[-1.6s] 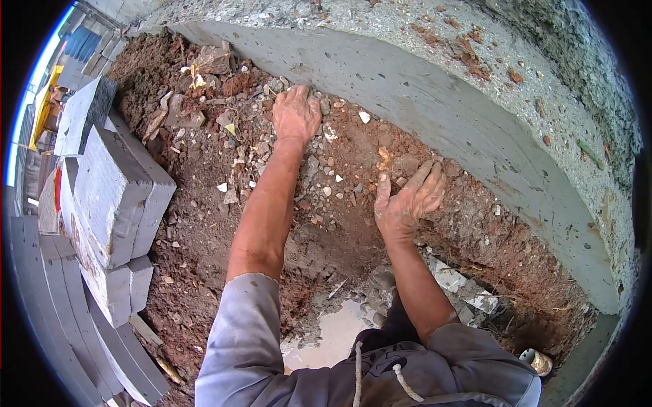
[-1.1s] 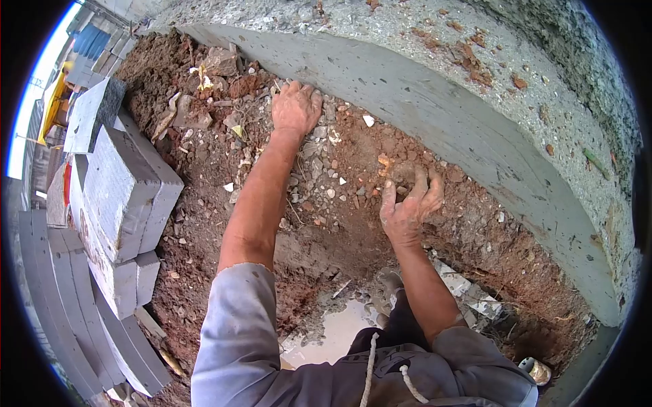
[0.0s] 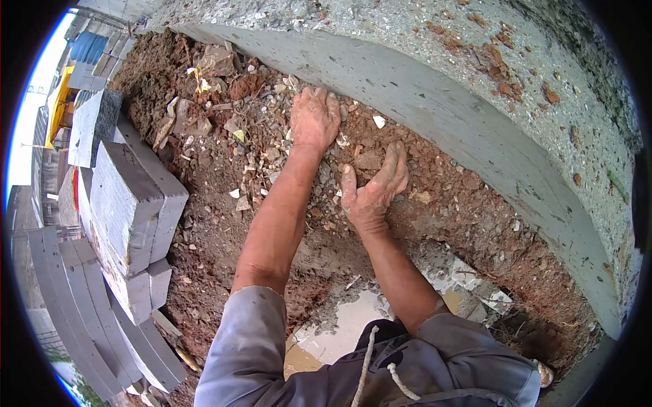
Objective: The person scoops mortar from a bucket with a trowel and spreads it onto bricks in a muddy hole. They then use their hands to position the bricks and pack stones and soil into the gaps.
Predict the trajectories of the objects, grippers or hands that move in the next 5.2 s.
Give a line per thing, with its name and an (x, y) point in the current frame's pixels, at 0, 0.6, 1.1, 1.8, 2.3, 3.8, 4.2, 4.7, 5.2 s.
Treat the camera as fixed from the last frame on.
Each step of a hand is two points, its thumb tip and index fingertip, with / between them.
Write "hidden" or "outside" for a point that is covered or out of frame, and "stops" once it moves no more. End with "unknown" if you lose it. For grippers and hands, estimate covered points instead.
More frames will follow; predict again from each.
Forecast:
handful of stones and brown soil clods: (344, 137) (354, 149) (358, 153) (354, 151) (355, 149) (339, 159) (327, 197) (371, 278) (435, 324)
crumpled dark grey scrap: hidden hidden hidden hidden hidden (323, 148) (301, 167) (388, 234) (384, 240)
left hand: (335, 94)/(321, 91) (343, 118)/(339, 109) (349, 137)/(336, 115) (351, 137)/(321, 129) (351, 138)/(322, 138) (335, 161)/(320, 128) (308, 198)/(311, 180) (355, 279)/(359, 261) (434, 316)/(430, 311)
right hand: (350, 168)/(394, 146) (354, 174)/(393, 153) (357, 174)/(395, 155) (351, 170)/(389, 151) (347, 167)/(385, 149) (343, 185)/(374, 165) (347, 205)/(348, 184) (388, 280)/(381, 266) (445, 325)/(441, 313)

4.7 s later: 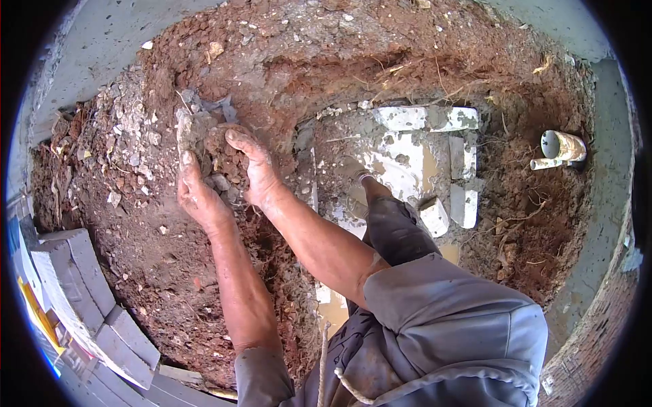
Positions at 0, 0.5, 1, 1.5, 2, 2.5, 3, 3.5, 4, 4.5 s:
handful of stones and brown soil clods: (216, 149) (389, 163) (419, 107) (406, 112) hidden hidden hidden hidden hidden hidden
left hand: (186, 158)/(195, 146) (373, 153)/(370, 154) (399, 102)/(407, 104) (399, 109)/(400, 115) (422, 133)/(419, 127) (405, 113)/(401, 104) (386, 146)/(379, 143) (390, 146)/(386, 142) (358, 147)/(356, 140) (274, 228)/(260, 213)
right hand: (230, 134)/(220, 131) (402, 155)/(387, 149) (442, 104)/(434, 101) (414, 107)/(412, 107) (449, 105)/(446, 110) (416, 123)/(418, 123) (410, 103)/(416, 104) (424, 113)/(428, 112) (448, 128)/(452, 128) (409, 116)/(422, 95)

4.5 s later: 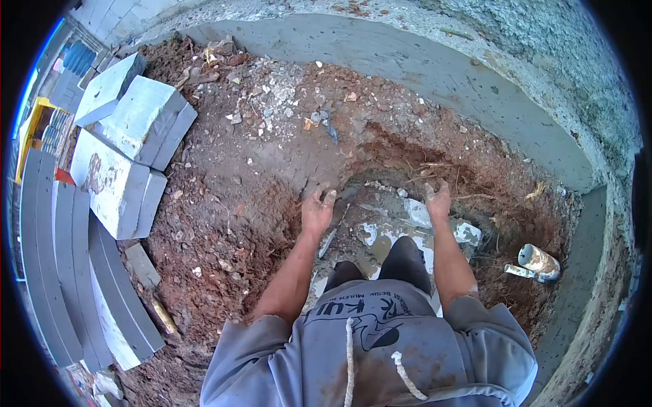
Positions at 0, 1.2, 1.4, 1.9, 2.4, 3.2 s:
handful of small stones and gravel: (269, 110) (250, 82) (238, 77) (232, 87) (303, 117) hidden
left hand: (333, 195)/(328, 186) (238, 102)/(217, 103) (234, 98)/(217, 100) (215, 100)/(217, 96) (274, 124)/(282, 116) (404, 192)/(405, 194)
right hand: (428, 187)/(440, 180) (257, 93)/(275, 73) (245, 87)/(255, 75) (243, 84)/(234, 87) (316, 116)/(302, 111) (442, 211)/(434, 211)

